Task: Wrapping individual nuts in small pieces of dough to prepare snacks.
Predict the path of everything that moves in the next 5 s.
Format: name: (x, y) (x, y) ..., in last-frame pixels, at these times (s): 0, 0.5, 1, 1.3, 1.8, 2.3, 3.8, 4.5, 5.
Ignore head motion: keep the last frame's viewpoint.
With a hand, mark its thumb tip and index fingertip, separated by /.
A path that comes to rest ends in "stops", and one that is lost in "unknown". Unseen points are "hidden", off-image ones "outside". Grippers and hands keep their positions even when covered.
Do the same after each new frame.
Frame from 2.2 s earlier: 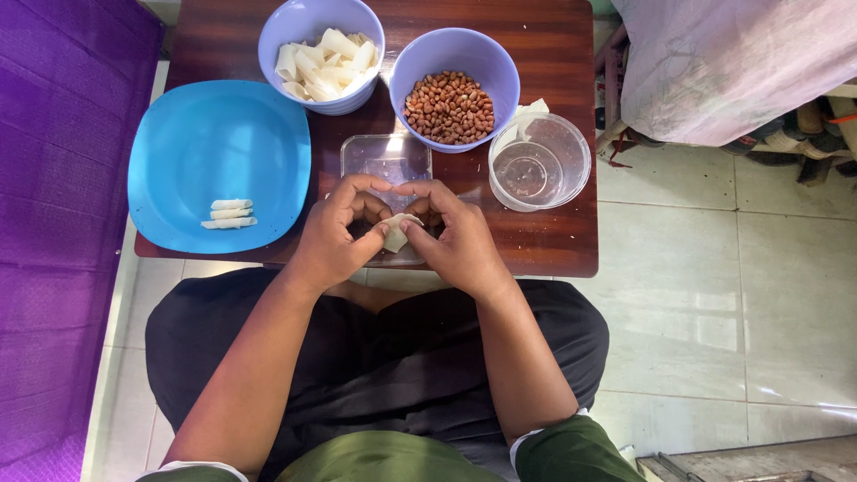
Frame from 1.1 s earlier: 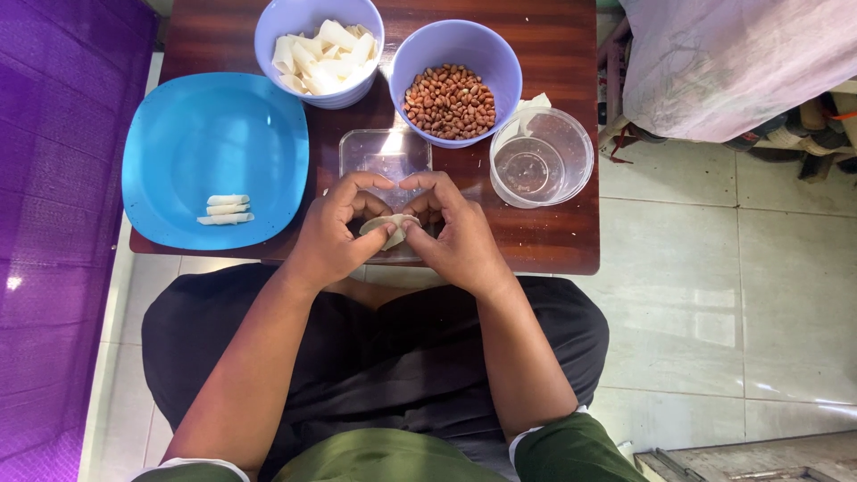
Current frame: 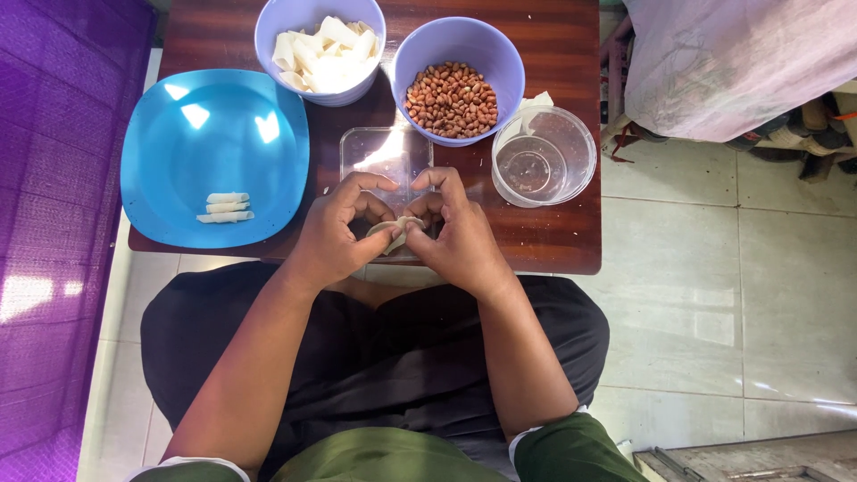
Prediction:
thin white dough wrapper: (394, 233) (392, 231) (397, 220) (390, 216) (391, 218) (393, 222) (396, 221) (396, 226) (403, 224)
left hand: (393, 230)/(393, 188) (392, 230)/(393, 188) (377, 219)/(378, 184) (365, 203)/(367, 179) (368, 206)/(368, 177) (379, 220)/(383, 184) stops
right hand: (411, 231)/(417, 188) (409, 231)/(415, 182) (419, 216)/(424, 179) (422, 213)/(421, 180) (419, 217)/(418, 180) (407, 221)/(408, 188) stops

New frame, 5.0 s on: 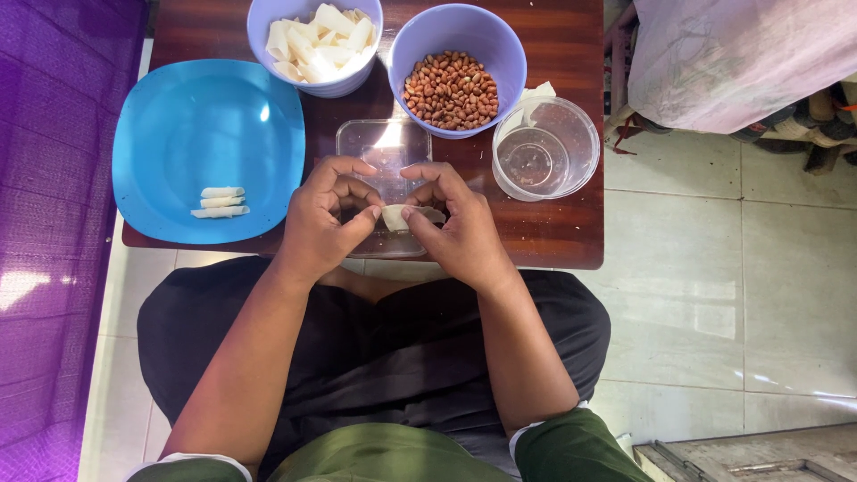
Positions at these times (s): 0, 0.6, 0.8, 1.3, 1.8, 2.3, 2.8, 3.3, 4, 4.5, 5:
left hand: (372, 212)/(372, 174) (372, 212)/(372, 180) (373, 211)/(372, 183) (374, 214)/(379, 177) (378, 217)/(381, 178) (373, 213)/(379, 178) (370, 213)/(372, 184) (370, 214)/(378, 182) (368, 211)/(376, 180) (390, 214)/(380, 172) (382, 211)/(379, 176)

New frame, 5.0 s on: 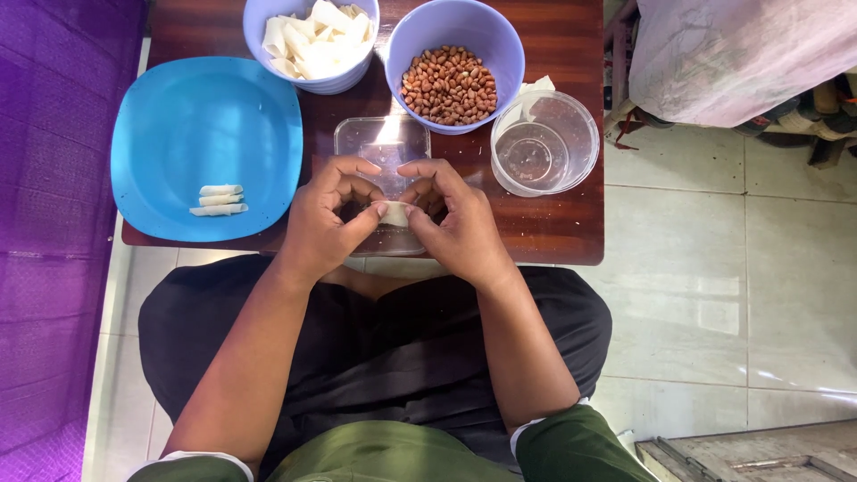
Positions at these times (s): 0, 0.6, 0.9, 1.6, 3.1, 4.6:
thin white dough wrapper: (394, 213) (388, 213) (386, 213) (390, 225) (402, 256) (375, 321)
left hand: (379, 210)/(375, 175) (370, 199)/(362, 164) (372, 200)/(362, 164) (379, 209)/(378, 169) (397, 251)/(402, 245) (361, 317)/(364, 318)
right hand: (409, 212)/(400, 174) (402, 216)/(395, 184) (402, 215)/(393, 183) (399, 217)/(388, 184) (408, 259)/(406, 255) (382, 322)/(391, 302)

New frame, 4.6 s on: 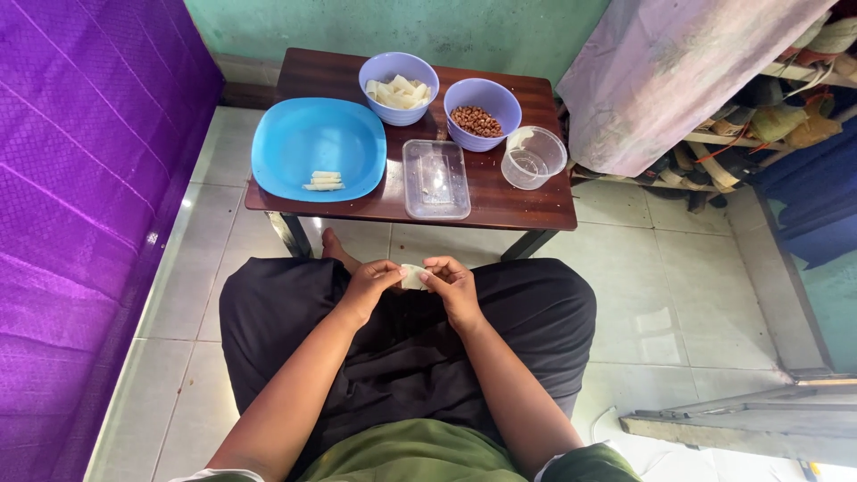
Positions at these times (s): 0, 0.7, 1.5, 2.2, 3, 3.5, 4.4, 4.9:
thin white dough wrapper: (414, 277) (411, 272) (412, 267) (426, 174) (421, 180) (420, 195) stops
left hand: (404, 273)/(405, 275) (404, 270)/(405, 272) (403, 272)/(403, 274) (418, 160)/(417, 159) (415, 154)/(415, 128) (413, 192)/(421, 146) (461, 126)/(476, 110) (456, 128)/(457, 138)
right hand: (420, 276)/(425, 263) (417, 271)/(415, 270) (419, 263)/(419, 264) (431, 165)/(433, 159) (426, 162)/(428, 170) (417, 176)/(420, 166) (482, 123)/(479, 115) (472, 138)/(479, 143)

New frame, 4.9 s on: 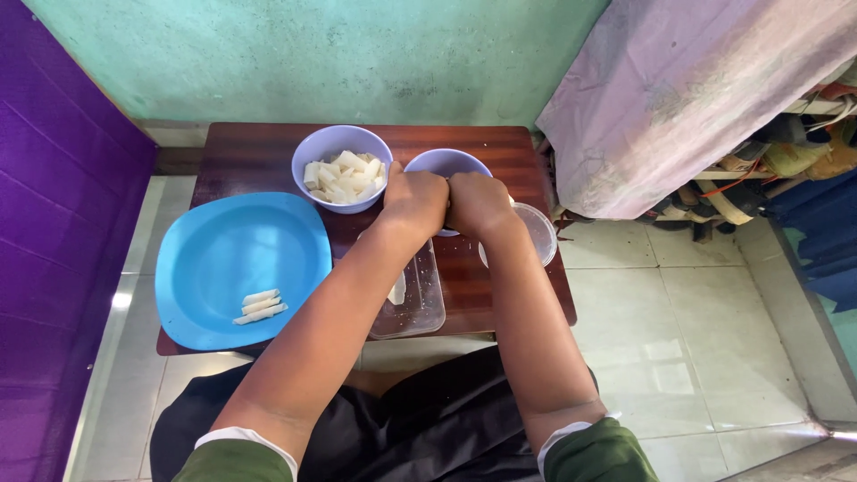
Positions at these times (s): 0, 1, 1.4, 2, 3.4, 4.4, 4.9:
thin white dough wrapper: (398, 288) (394, 273) (394, 281) (394, 290) (406, 300) (417, 292) (408, 296)
left hand: (426, 198)/(429, 207) (387, 256)/(393, 232) (420, 223)/(429, 211) (425, 206)/(424, 206) (399, 258)/(406, 263) (399, 267)/(406, 260) (390, 271)/(392, 261)
right hand: (448, 207)/(457, 209) (406, 258)/(401, 254) (450, 225)/(435, 218) (453, 208)/(456, 209) (412, 260)/(408, 261) (407, 266)/(409, 264) (402, 283)/(403, 280)

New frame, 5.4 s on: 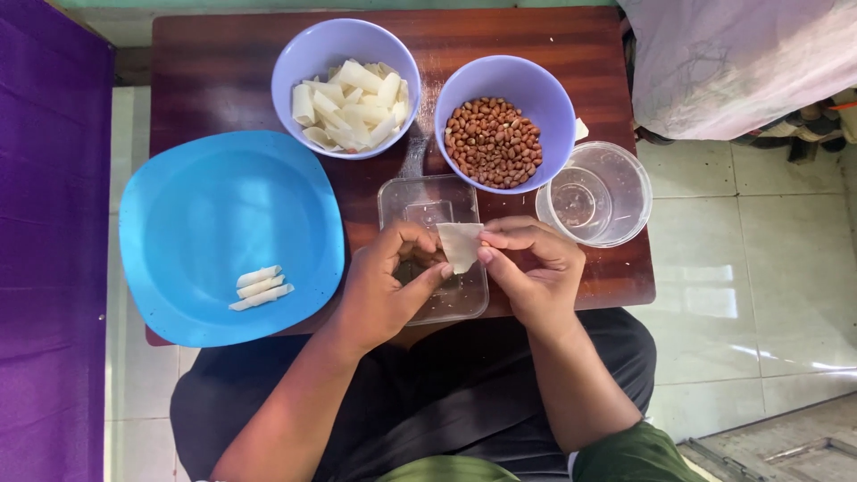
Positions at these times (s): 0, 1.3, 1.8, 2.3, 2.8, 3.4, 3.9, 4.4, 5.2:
thin white dough wrapper: (459, 245) (440, 253) (439, 265) (444, 278) (444, 275) (445, 281) (446, 286) stops
left hand: (452, 270)/(434, 253) (430, 246)/(421, 221) (433, 249)/(426, 223) (439, 254)/(428, 223) (438, 253)/(427, 224) (442, 258)/(433, 230) (445, 262)/(440, 235) stops
right hand: (479, 251)/(486, 244) (459, 254)/(462, 247) (455, 251)/(455, 247) (452, 252)/(455, 249) (452, 254)/(454, 251) (452, 251)/(453, 249) (451, 257)/(454, 254) stops

